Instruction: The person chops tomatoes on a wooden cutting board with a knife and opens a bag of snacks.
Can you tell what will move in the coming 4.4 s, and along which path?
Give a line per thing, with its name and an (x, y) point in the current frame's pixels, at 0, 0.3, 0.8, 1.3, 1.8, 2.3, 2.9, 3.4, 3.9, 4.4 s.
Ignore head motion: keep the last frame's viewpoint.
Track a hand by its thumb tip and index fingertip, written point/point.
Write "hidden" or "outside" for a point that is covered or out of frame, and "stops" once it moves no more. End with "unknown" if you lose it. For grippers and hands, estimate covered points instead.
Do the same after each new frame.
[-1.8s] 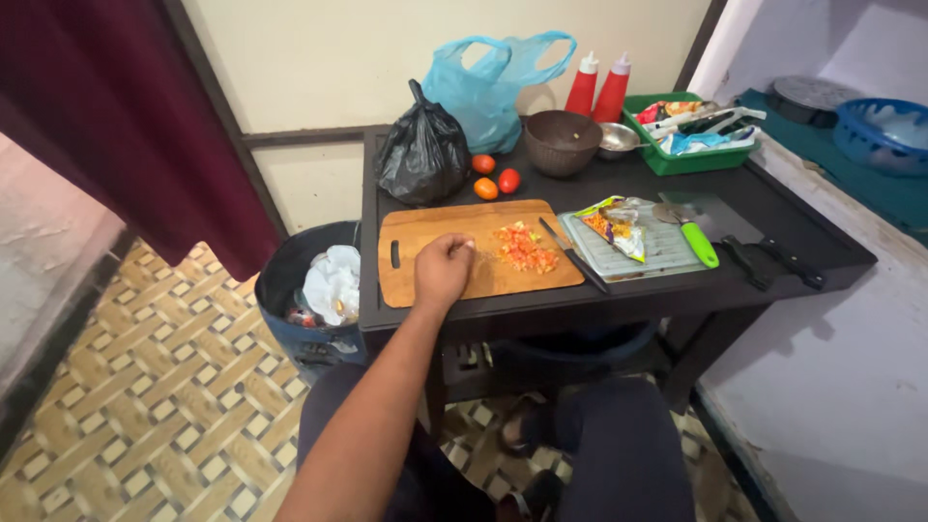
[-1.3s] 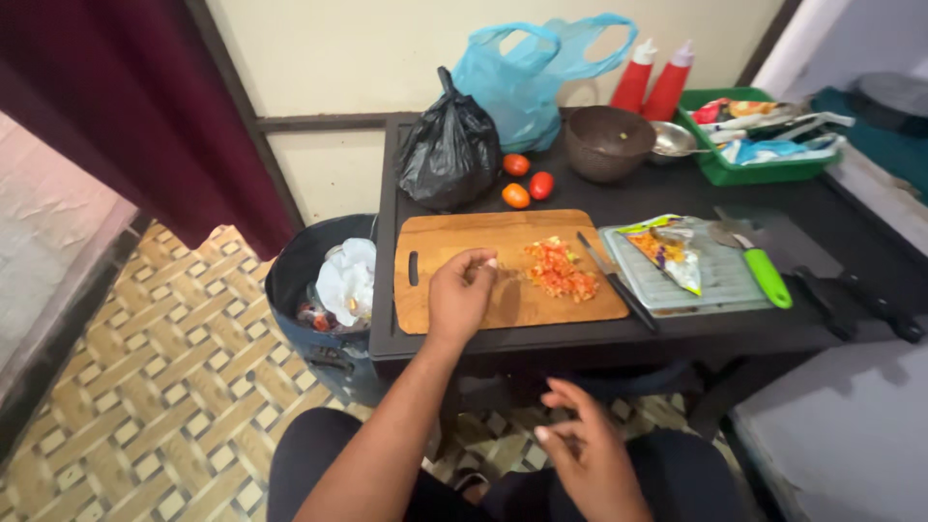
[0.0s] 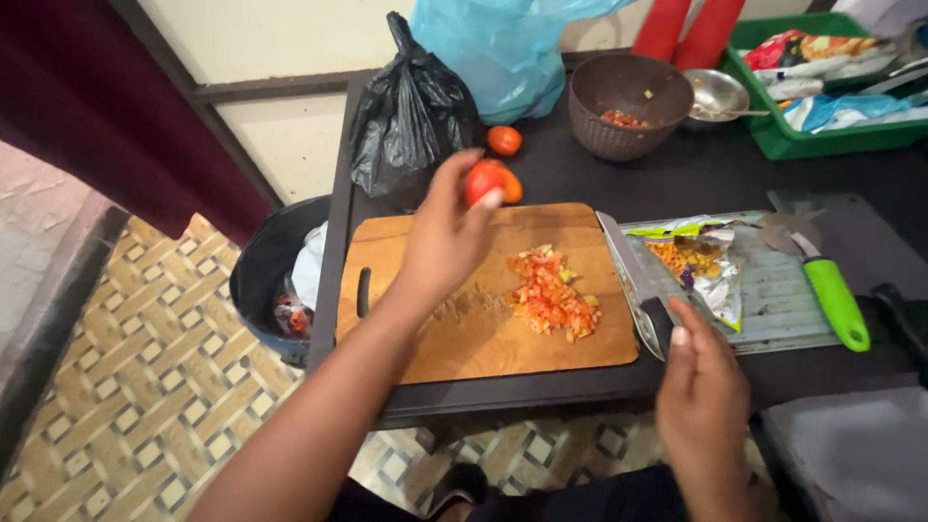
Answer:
black-handled kitchen knife: (645, 294) (613, 349) (579, 321) (620, 321) (625, 311) (607, 329) (543, 367) (539, 356) (535, 353) (541, 380)
red tomato: (486, 183) (421, 272) (423, 276) (425, 273) (424, 283) (461, 323) (487, 326) (485, 325) (484, 327) (459, 262)
left hand: (492, 196)/(472, 156) (423, 289)/(416, 255) (419, 293)/(409, 254) (422, 294)/(411, 257) (421, 305)/(410, 259) (459, 351)/(460, 301) (484, 350)/(487, 306) (481, 351)/(484, 309) (482, 355)/(487, 317) (444, 285)/(459, 253)
right hand: (676, 332)/(675, 298) (643, 381)/(649, 350) (601, 345)/(603, 324) (644, 349)/(646, 325) (649, 333)/(651, 310) (619, 369)/(632, 347) (537, 419)/(546, 369) (531, 407)/(544, 373) (521, 388)/(532, 356) (545, 449)/(550, 398)

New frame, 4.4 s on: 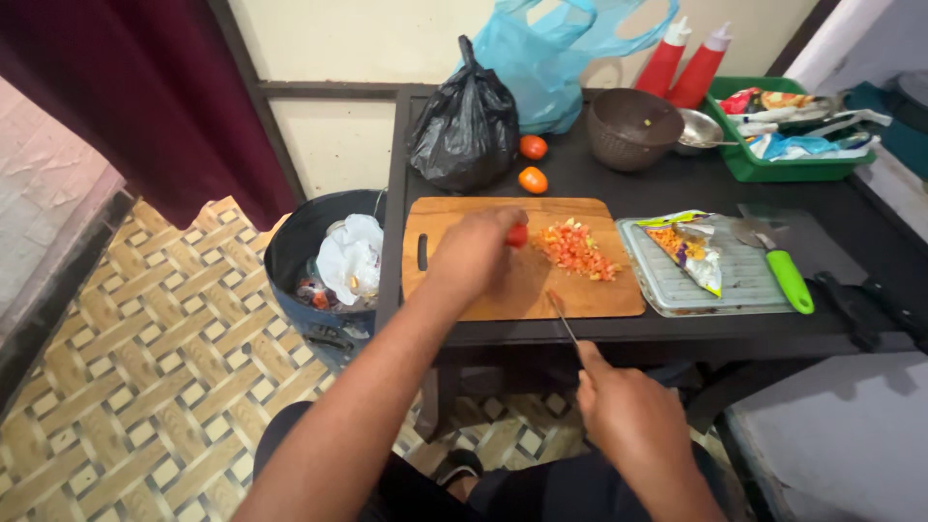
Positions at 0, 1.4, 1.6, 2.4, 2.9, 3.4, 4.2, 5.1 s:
black-handled kitchen knife: (573, 338) (572, 317) (567, 317) (573, 329) (573, 344) (569, 348) (590, 357) (570, 310)
left hand: (502, 251)/(517, 225) (547, 296)/(548, 289) (544, 299)/(545, 290) (540, 298)/(538, 292) (537, 298)/(534, 294) (537, 301)/(533, 297) (534, 293)/(534, 291) (549, 296)/(552, 291)
right hand: (584, 381)/(586, 345) (578, 357)/(583, 320) (574, 355)/(577, 318) (585, 377)/(585, 338) (584, 393)/(582, 347) (577, 388)/(579, 345) (594, 400)/(599, 360) (573, 346)/(579, 308)

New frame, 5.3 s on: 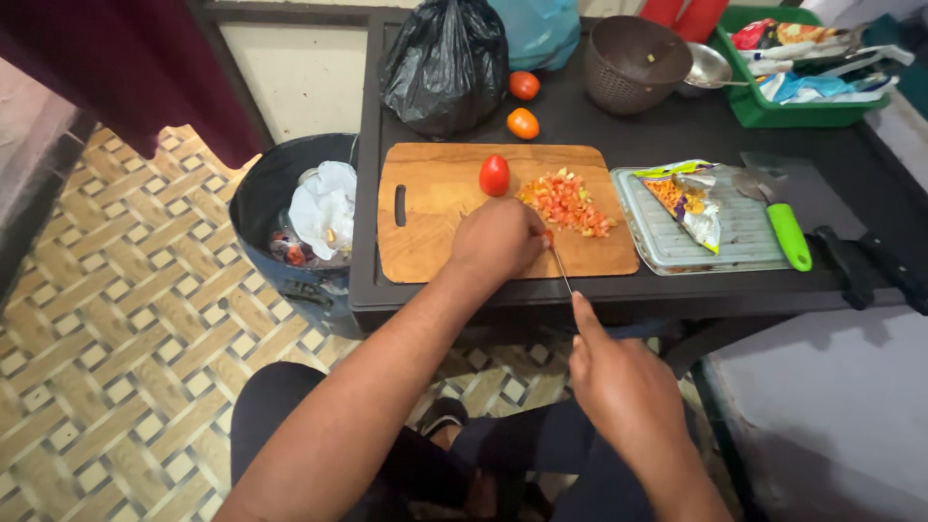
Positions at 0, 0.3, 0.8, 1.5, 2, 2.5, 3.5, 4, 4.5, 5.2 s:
black-handled kitchen knife: (568, 290) (566, 271) (566, 291) (552, 264) (578, 266) (631, 271) (575, 269) (565, 264) (562, 273) (578, 299)
red tomato: (494, 175) (494, 175) (494, 175) (494, 175) (494, 175) (494, 172) (540, 230) (536, 232) (534, 235) (494, 199)
left hand: (545, 244)/(539, 237) (542, 240)/(541, 237) (538, 242)/(536, 237) (533, 237)/(536, 235) (513, 200)/(516, 190) (503, 188)/(495, 150) (538, 246)/(538, 215) (539, 250)/(533, 216) (537, 255)/(539, 219) (494, 210)/(494, 175)
right hand: (578, 344)/(580, 293) (572, 321)/(576, 275) (578, 347)/(578, 300) (558, 301)/(565, 264) (593, 297)/(594, 267) (644, 298)/(649, 274) (582, 306)/(584, 270) (574, 296)/(577, 262) (567, 298)/(571, 271) (591, 344)/(595, 308)

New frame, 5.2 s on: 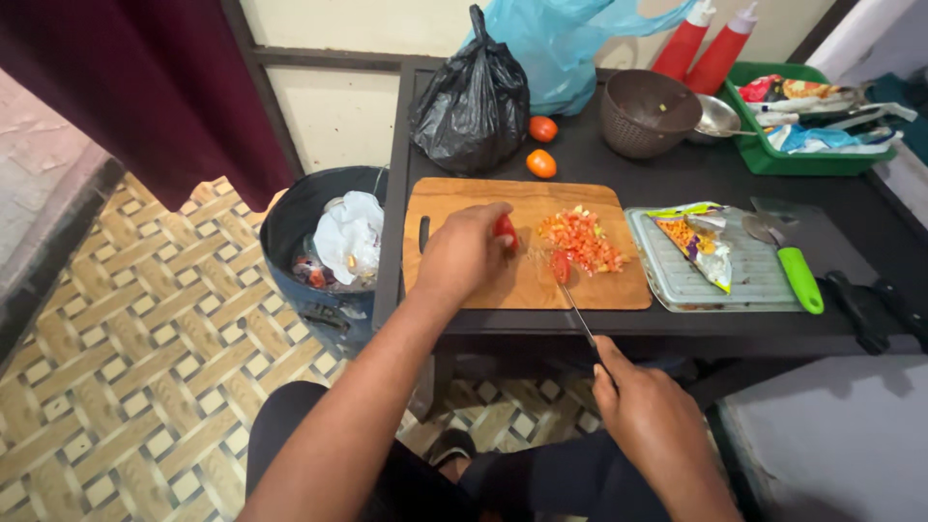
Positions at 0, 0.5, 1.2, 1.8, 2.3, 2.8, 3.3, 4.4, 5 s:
black-handled kitchen knife: (586, 331) (604, 312) (353, 159) (323, 144) (299, 131) (313, 142) (388, 186) (598, 302) (572, 292)
red tomato: (505, 232) (507, 228) (511, 222) (511, 222) (511, 222) (511, 222) (511, 222) (514, 245) (543, 255)
tomato slice: (560, 265) (546, 221) (327, 159) (287, 121) (283, 123) (278, 113) (304, 113) (526, 203) (526, 203)
left hand: (505, 242)/(506, 209) (540, 225)/(546, 219) (316, 150)/(326, 153) (278, 115)/(281, 108) (271, 114)/(278, 115) (262, 100)/(266, 98) (288, 103)/(288, 95) (501, 247)/(533, 232) (545, 279)/(540, 236)
right hand: (599, 376)/(603, 340) (613, 346)/(617, 311) (389, 185)/(370, 167) (351, 149)/(335, 137) (333, 146)/(312, 134) (343, 153)/(322, 143) (413, 216)/(406, 182) (602, 342)/(609, 322) (572, 328)/(587, 295)

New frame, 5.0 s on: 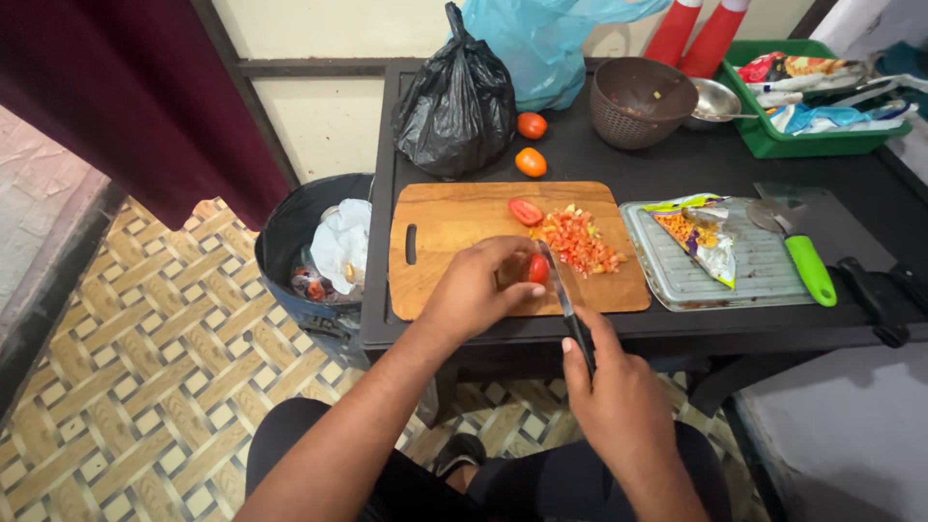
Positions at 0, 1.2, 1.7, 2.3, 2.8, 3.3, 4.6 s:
black-handled kitchen knife: (567, 307) (550, 318) (557, 337) (573, 339) (546, 312) (340, 180) (264, 157)
red tomato: (536, 268) (531, 269) (531, 268) (514, 251) stops
tomato slice: hidden hidden hidden hidden (468, 198) (319, 156) (259, 145)
left hand: (538, 295)/(532, 250) (532, 290)/(526, 254) (531, 289)/(522, 252) (521, 262)/(532, 262) (454, 192)/(459, 195) (312, 153)/(319, 156) (251, 145)/(256, 143)
right hand: (568, 346)/(583, 309) (545, 332)/(556, 301) (562, 386)/(570, 349) (584, 377)/(585, 342) (544, 346)/(560, 309) (367, 205)/(354, 183) (305, 167)/(283, 157)

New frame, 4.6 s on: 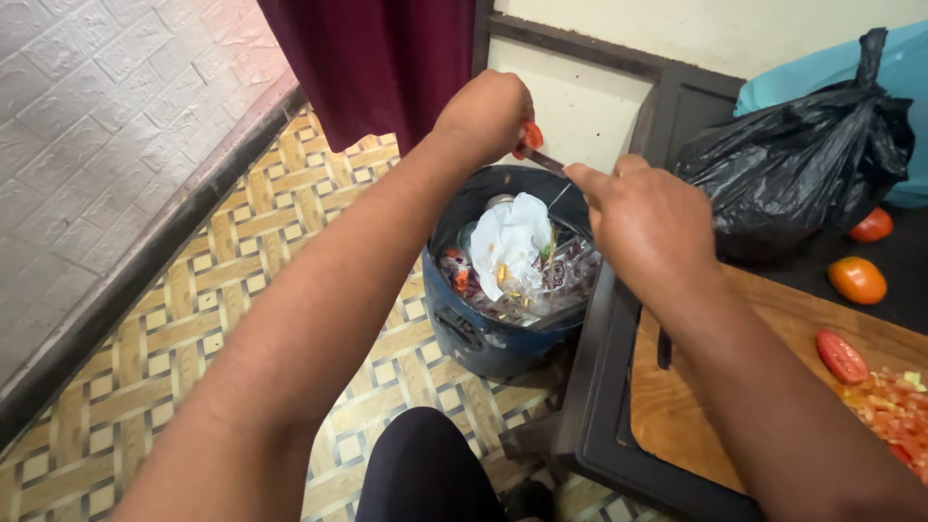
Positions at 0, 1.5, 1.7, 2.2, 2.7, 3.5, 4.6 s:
black-handled kitchen knife: (555, 167) (894, 480) outside outside outside (837, 454) (824, 458)
red tomato: (804, 395) (804, 395) (804, 395) (817, 389) (808, 421) (814, 431) (828, 439)
tomato slice: (529, 136) (758, 273) (819, 322) (810, 312) stops
left hand: (517, 132)/(522, 130) (737, 260)/(740, 250) (807, 309)/(798, 287) (817, 454)/(815, 403) (835, 480)/(834, 416) (828, 474)/(833, 426) (816, 475)/(818, 447)
right hand: (599, 197)/(575, 174) outside outside outside outside (835, 519)/(858, 470) outside/(840, 471)

